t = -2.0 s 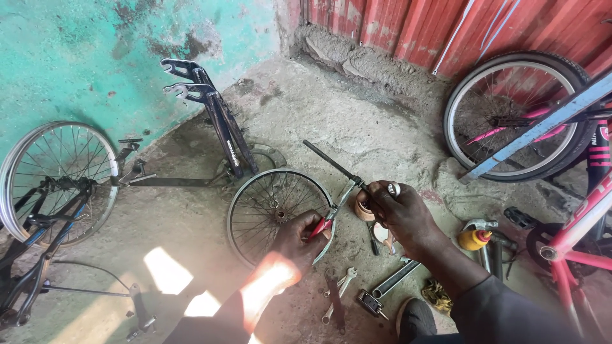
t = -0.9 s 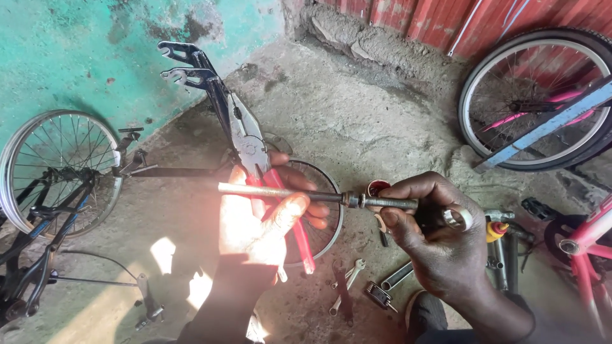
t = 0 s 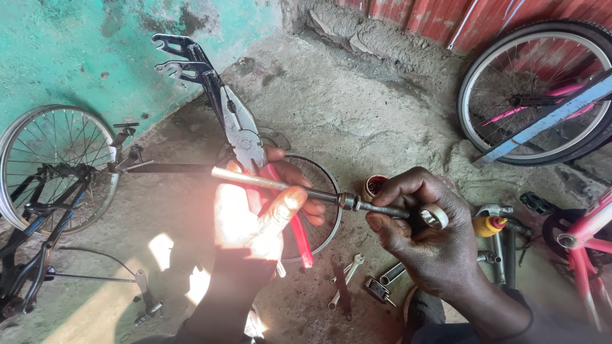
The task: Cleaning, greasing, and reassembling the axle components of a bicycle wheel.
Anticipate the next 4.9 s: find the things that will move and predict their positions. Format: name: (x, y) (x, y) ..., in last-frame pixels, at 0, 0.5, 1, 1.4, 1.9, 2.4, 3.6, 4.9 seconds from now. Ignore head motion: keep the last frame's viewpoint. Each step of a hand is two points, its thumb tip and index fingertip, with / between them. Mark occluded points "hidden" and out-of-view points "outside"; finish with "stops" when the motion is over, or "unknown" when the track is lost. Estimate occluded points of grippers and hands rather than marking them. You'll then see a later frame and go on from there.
red-handled pliers: (255, 167) (270, 172) (308, 199) (340, 210) (341, 206) (339, 206) (321, 196) (312, 197)
threaded axle rod with cone nut: (313, 193) (308, 185) (350, 149) (352, 145) (345, 158) (343, 163) (339, 163) (311, 159)
silver combination wrench: (433, 219) (396, 210) (402, 212) (402, 211) (399, 215) (404, 208) (405, 213) (394, 204)
left hand: (296, 197)/(275, 152) (304, 184)/(290, 163) (308, 217)/(305, 202) (342, 232)/(342, 226) (342, 230)/(346, 225) (341, 225)/(342, 227) (329, 216)/(328, 202) (304, 196)/(327, 212)
right hand: (372, 223)/(386, 205) (362, 204)/(355, 207) (395, 164)/(376, 179) (398, 162)/(381, 179) (388, 168)/(367, 187) (384, 170)/(369, 195) (389, 170)/(371, 192) (394, 169)/(377, 173)

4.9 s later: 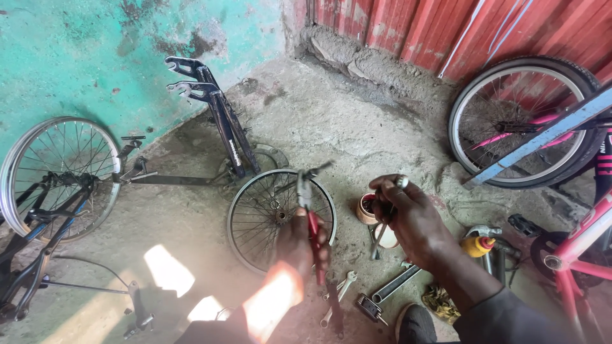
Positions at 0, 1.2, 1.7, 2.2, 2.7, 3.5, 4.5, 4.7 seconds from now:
red-handled pliers: (308, 210) (302, 208) (297, 209) (322, 216) (322, 222) (311, 218) (297, 201) (306, 206)
threaded axle rod with cone nut: (308, 174) (307, 172) (299, 174) (332, 181) (333, 189) (336, 193) (313, 174) (320, 177)
silver combination wrench: (387, 219) (377, 207) (366, 215) (355, 232) (352, 238) (363, 228) (342, 226) (330, 231)
left hand: (300, 210)/(322, 226) (309, 213)/(317, 235) (304, 213)/(315, 235) (332, 226)/(336, 245) (331, 231)/(335, 253) (293, 228)/(296, 215) (286, 219)/(287, 207) (304, 216)/(312, 224)
right hand: (387, 185)/(371, 188) (372, 192)/(365, 197) (364, 187)/(344, 195) (356, 193)/(342, 211) (352, 201)/(338, 219) (351, 213)/(351, 214) (336, 229)/(331, 221) (318, 228)/(315, 225)

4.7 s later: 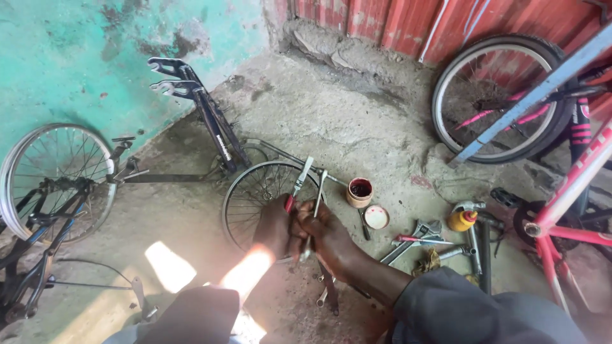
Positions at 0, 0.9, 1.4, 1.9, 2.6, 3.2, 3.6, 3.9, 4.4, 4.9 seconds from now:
red-handled pliers: (293, 194) (289, 177) (301, 189) (303, 193) (304, 195) (288, 186) (304, 199) (298, 204) (293, 188) (290, 186)
threaded axle rod with cone nut: (304, 165) (301, 146) (316, 158) (320, 164) (326, 166) (314, 164) (323, 166) (324, 178) (316, 156) (307, 154)
silver combination wrench: (315, 215) (306, 193) (333, 199) (359, 188) (364, 198) (361, 181) (346, 201) (373, 188) (337, 198) (326, 219)
left hand: (291, 203)/(300, 210) (280, 195)/(283, 190) (297, 204)/(299, 200) (305, 208)/(306, 210) (305, 210)/(304, 214) (270, 200)/(279, 184) (306, 215)/(303, 203) (282, 221)/(291, 204) (294, 202)/(293, 193) (289, 198)/(291, 188)
right hand: (304, 212)/(300, 210) (298, 253)/(308, 237) (326, 203)/(326, 195) (333, 184)/(330, 181) (339, 186)/(331, 202) (350, 190)/(353, 185) (329, 204)/(319, 200) (375, 179)/(375, 175) (332, 208)/(321, 209) (312, 242)/(302, 245)

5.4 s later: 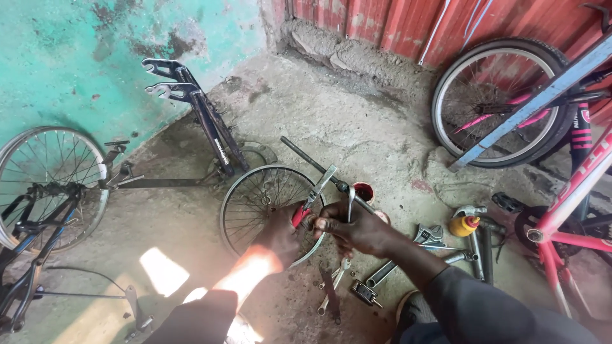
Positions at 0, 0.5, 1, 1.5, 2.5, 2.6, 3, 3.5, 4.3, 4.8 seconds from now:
red-handled pliers: (306, 206) (288, 190) (297, 193) (272, 174) (309, 210) (310, 206) (314, 204) (316, 206) (317, 211) (309, 218)
threaded axle rod with cone nut: (328, 175) (306, 158) (326, 165) (286, 141) (332, 179) (332, 175) (333, 175) (336, 180) (335, 184) (337, 198)
silver combination wrench: (348, 226) (345, 200) (377, 182) (337, 187) (385, 193) (375, 199) (361, 211) (354, 222) (337, 237) (386, 202)
left hand: (308, 218)/(311, 218) (281, 208)/(282, 193) (293, 209)/(298, 195) (268, 205)/(263, 180) (313, 216)/(310, 230) (316, 217)/(314, 233) (312, 206)/(314, 222) (321, 215)/(318, 227) (332, 232)/(335, 233) (309, 233)/(302, 238)
right hand: (321, 218)/(322, 233) (349, 213)/(346, 211) (358, 183)/(355, 181) (346, 192)/(341, 199) (360, 203)/(358, 202) (348, 204)/(350, 205) (346, 193)/(346, 205) (348, 190)/(332, 203) (339, 198)/(327, 210) (344, 217)/(358, 217)

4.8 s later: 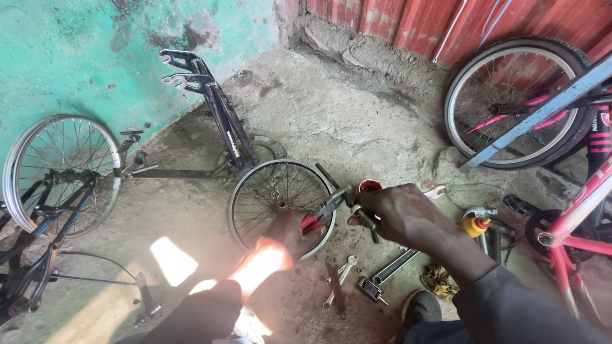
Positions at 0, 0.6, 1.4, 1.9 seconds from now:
threaded axle rod with cone nut: (346, 196) (334, 191) (343, 201) (328, 189)
silver combination wrench: (397, 202) (335, 244) (392, 203) (343, 242)
left hand: (317, 230)/(310, 235) (330, 226)/(336, 230) (308, 229)/(303, 233) (318, 232)/(318, 235)
right hand: (354, 216)/(368, 216) (346, 198)/(330, 210) (347, 214)/(360, 217) (344, 206)/(331, 217)

